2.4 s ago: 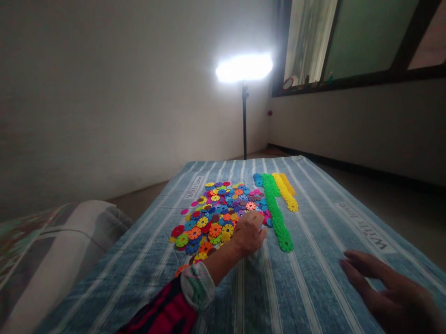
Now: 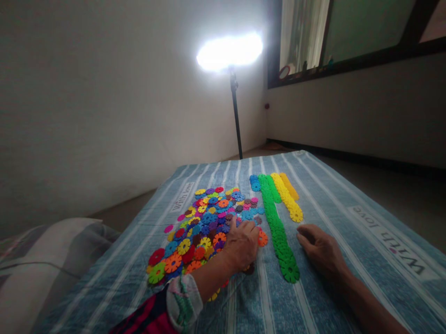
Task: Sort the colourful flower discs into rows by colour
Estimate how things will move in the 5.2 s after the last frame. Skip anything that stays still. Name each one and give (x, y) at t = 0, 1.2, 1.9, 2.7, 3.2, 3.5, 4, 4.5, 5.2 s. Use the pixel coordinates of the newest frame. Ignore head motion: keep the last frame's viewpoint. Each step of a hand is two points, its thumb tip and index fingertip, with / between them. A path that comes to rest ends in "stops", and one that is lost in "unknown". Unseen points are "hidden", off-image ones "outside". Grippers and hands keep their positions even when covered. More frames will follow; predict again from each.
pile of mixed colourful flower discs: (209, 236) (209, 238) (211, 249) (208, 252) (209, 255) (212, 253) (207, 255) (207, 257) (210, 255)
left hand: (257, 238)/(259, 239) (254, 220)/(255, 216) (229, 259)/(238, 247) (238, 291)/(244, 276) outside/(225, 294) (184, 333)/(181, 291) (201, 310)/(199, 276) (217, 260)/(215, 241) (218, 252)/(222, 246)
right hand: (298, 235)/(295, 232) (298, 235)/(294, 233) (299, 238)/(296, 233) (301, 240)/(300, 233) (264, 262)/(259, 249) (235, 261)/(243, 242) (233, 241)/(240, 230) (227, 252)/(225, 245) (228, 244)/(228, 248)

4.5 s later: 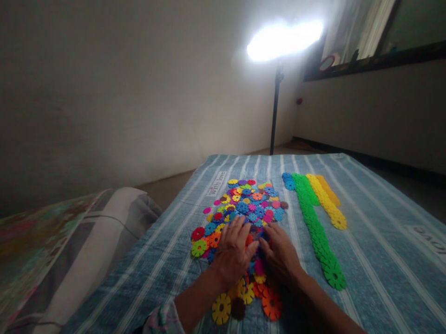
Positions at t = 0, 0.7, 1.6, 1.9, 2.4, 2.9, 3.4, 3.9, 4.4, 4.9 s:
blue flower disc: hidden hidden hidden (271, 208) (276, 204) (288, 183) stops
left hand: (254, 244)/(251, 226) (255, 237)/(257, 232) (261, 240)/(263, 230) stops
right hand: (262, 239)/(259, 232) (263, 231)/(262, 235) (273, 213)/(272, 212) (268, 216)/(271, 214) (276, 201)/(276, 208) (288, 179)/(289, 183) (292, 178)/(291, 183) (258, 203)/(255, 199) (258, 208)/(260, 214) (265, 191)/(269, 193)

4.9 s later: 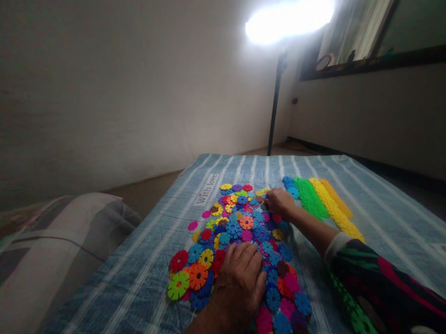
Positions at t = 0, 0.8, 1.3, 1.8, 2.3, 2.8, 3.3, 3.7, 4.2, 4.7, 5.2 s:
blue flower disc: hidden (253, 209) (254, 210) (282, 195) (293, 194) (293, 195) (293, 196) (293, 196) (293, 196) (293, 196) hidden
blue flower disc: hidden hidden hidden hidden hidden (247, 214) (246, 214) (247, 214) (256, 209) (291, 191) (293, 195)
right hand: (265, 199)/(269, 200) (254, 203)/(257, 208) (254, 209)/(255, 214) (284, 193)/(277, 193) (297, 190)/(288, 188) (270, 198)/(267, 200) (246, 216)/(249, 216) (246, 217)/(246, 215) (253, 208)/(253, 212) (293, 189)/(291, 193) (298, 191)/(296, 195)

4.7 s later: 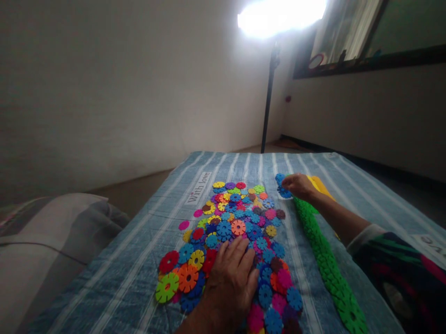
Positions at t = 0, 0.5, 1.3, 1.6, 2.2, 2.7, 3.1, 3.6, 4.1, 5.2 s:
blue flower disc: (253, 230) (253, 230) (254, 230) (254, 229) (281, 195) (287, 194) stops

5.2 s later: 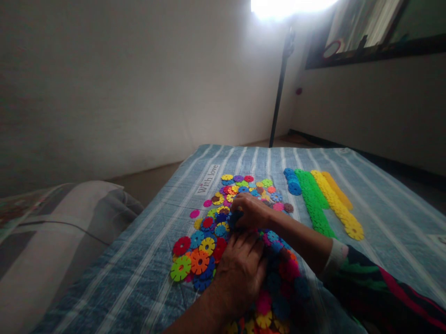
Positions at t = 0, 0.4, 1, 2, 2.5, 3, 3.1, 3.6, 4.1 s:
blue flower disc: (236, 218) (244, 208) (292, 183) (294, 189) (295, 192) stops
right hand: (238, 225)/(231, 213) (240, 211)/(238, 211) (291, 184)/(290, 184) (266, 200)/(267, 201) (248, 215)/(247, 219) (254, 215)/(247, 215) (253, 215)/(247, 216) (239, 217)/(234, 218) (239, 224)/(231, 216)

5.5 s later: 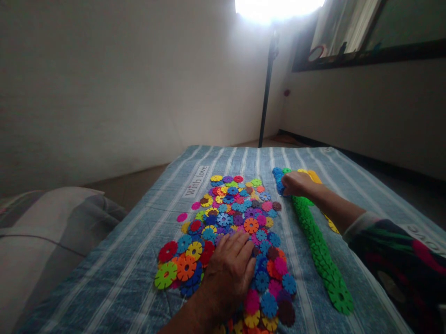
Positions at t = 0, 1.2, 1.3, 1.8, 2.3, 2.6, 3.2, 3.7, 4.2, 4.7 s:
left hand: (252, 259)/(257, 247) (252, 257)/(256, 248) (252, 257)/(257, 250) (246, 251)/(252, 251) (245, 249)/(252, 249) (245, 250)/(251, 248) (244, 251)/(252, 246) (248, 248)/(254, 241) outside/(258, 302) (237, 312)/(249, 271)
right hand: (287, 194)/(287, 190) (284, 267)/(285, 277) (297, 272)/(298, 286) (318, 285)/(312, 287) (318, 286)/(313, 291) (319, 285)/(313, 288) (318, 282)/(310, 287) (318, 283)/(312, 287) outside/(265, 281) (246, 304)/(246, 261)

